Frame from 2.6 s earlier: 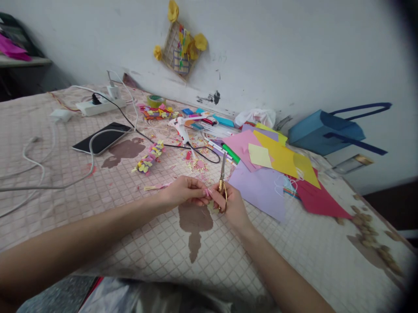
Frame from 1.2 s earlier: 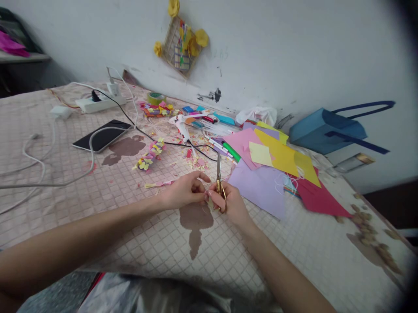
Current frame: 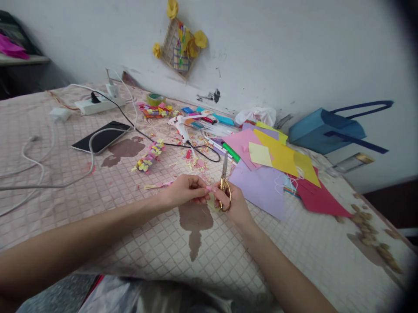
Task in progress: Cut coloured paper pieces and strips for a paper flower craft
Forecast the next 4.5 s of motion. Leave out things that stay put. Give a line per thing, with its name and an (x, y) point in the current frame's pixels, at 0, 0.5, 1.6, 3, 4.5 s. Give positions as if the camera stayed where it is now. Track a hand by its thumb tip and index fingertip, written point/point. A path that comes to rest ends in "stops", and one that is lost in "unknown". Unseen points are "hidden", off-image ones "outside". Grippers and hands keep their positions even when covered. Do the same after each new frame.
gold-handled scissors: (223, 181) (223, 181) (220, 182) (233, 176) (228, 178)
small pink paper piece: (209, 189) (208, 190) (208, 191) (196, 205) (196, 205)
left hand: (213, 191)/(208, 194) (213, 192)/(208, 196) (212, 194)/(207, 197) (203, 194)/(204, 192) (204, 194)/(203, 192)
right hand: (212, 188)/(213, 192) (212, 188)/(213, 192) (211, 189)/(212, 194) (222, 180)/(224, 184) (218, 183)/(220, 187)

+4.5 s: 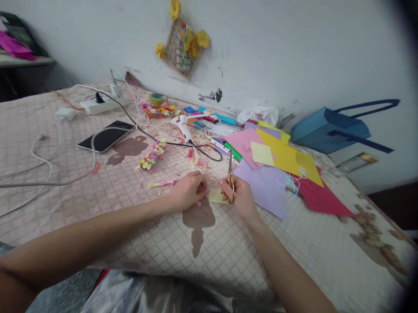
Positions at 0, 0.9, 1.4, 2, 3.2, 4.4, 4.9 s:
left hand: (206, 192)/(205, 191) (215, 189)/(209, 188) (212, 186)/(212, 185) (211, 186)/(210, 182) (216, 186)/(209, 192) (214, 188)/(213, 185) (214, 187)/(210, 188)
right hand: (220, 182)/(222, 186) (215, 185)/(214, 189) (217, 183)/(217, 192) (216, 184)/(218, 190) (215, 186)/(216, 192) (216, 186)/(220, 195) (219, 181)/(218, 190)

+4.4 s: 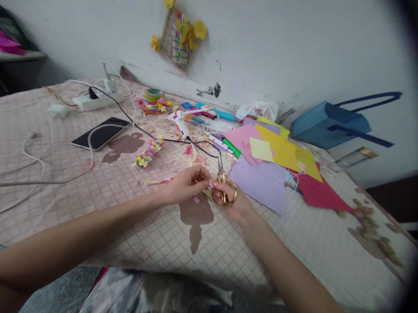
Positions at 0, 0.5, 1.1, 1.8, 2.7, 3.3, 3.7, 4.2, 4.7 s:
gold-handled scissors: (221, 177) (225, 175) (224, 176) (221, 178) (220, 177) (219, 178) (216, 182) (211, 184) (212, 185)
small pink paper piece: (211, 184) (211, 182) (209, 183) (208, 185) (208, 184) (207, 185) (200, 165) (199, 162) (199, 162)
left hand: (212, 184)/(211, 182) (212, 184)/(208, 185) (213, 188)/(208, 188) (210, 184)/(206, 189) (211, 186)/(205, 189) (210, 185)/(206, 188) (204, 165)/(200, 170) (201, 163)/(197, 168) (201, 163)/(197, 168)
right hand: (213, 183)/(218, 192) (217, 178)/(216, 187) (212, 183)/(214, 188) (211, 183)/(212, 190) (210, 183)/(211, 188) (210, 183)/(211, 189) (212, 183)/(211, 197) (207, 187)/(209, 201) (207, 188)/(209, 201)

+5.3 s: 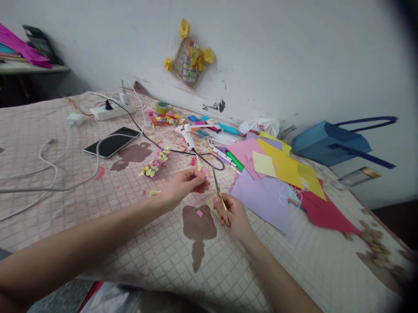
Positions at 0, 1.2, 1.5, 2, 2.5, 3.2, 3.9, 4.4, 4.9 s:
gold-handled scissors: (219, 195) (228, 190) (223, 193) (226, 191) (229, 190) (215, 200) stops
small pink paper piece: (206, 177) (214, 195) (212, 202) (212, 200) (212, 191) (205, 174) stops
left hand: (208, 178)/(204, 182) (216, 191)/(212, 197) (218, 200)/(210, 204) (217, 201)/(211, 204) (215, 190)/(209, 193) (208, 176)/(205, 181) stops
right hand: (213, 199)/(216, 210) (216, 198)/(218, 202) (214, 203)/(215, 206) (216, 198)/(216, 203) (222, 192)/(218, 203) (210, 202)/(212, 216) stops

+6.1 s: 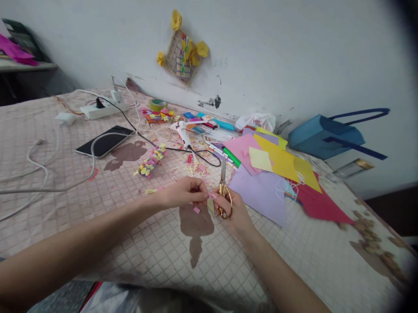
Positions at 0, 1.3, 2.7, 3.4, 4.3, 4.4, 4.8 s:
gold-handled scissors: (223, 185) (223, 186) (213, 195) (213, 195) (219, 188) stops
small pink paper piece: (211, 196) (210, 197) (202, 171) (201, 171) (208, 197) stops
left hand: (213, 198)/(207, 201) (213, 197)/(209, 200) (205, 174)/(200, 178) (204, 173)/(200, 177) (212, 200)/(207, 201) stops
right hand: (213, 193)/(212, 198) (212, 194)/(213, 199) (209, 197)/(211, 211) (209, 198)/(212, 212) (211, 198)/(211, 200) stops

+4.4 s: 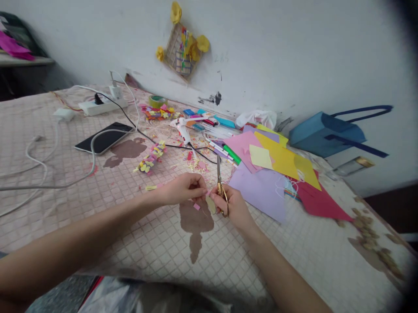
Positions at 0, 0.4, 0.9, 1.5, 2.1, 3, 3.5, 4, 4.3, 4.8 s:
gold-handled scissors: (219, 184) (219, 185) (223, 183) (216, 189) (214, 192) stops
small pink paper piece: (208, 192) (208, 193) (210, 190) (203, 177) (202, 168) stops
left hand: (212, 194)/(206, 195) (211, 197)/(207, 197) (212, 193)/(207, 194) (206, 175)/(202, 178) (204, 171)/(199, 173) (205, 173)/(201, 175) (205, 172)/(199, 174) stops
right hand: (211, 194)/(211, 198) (210, 194)/(211, 196) (212, 190)/(213, 195) (212, 191)/(211, 204) (210, 193)/(211, 207) (209, 193)/(213, 207) (209, 195)/(213, 208) (208, 196)/(215, 209) stops

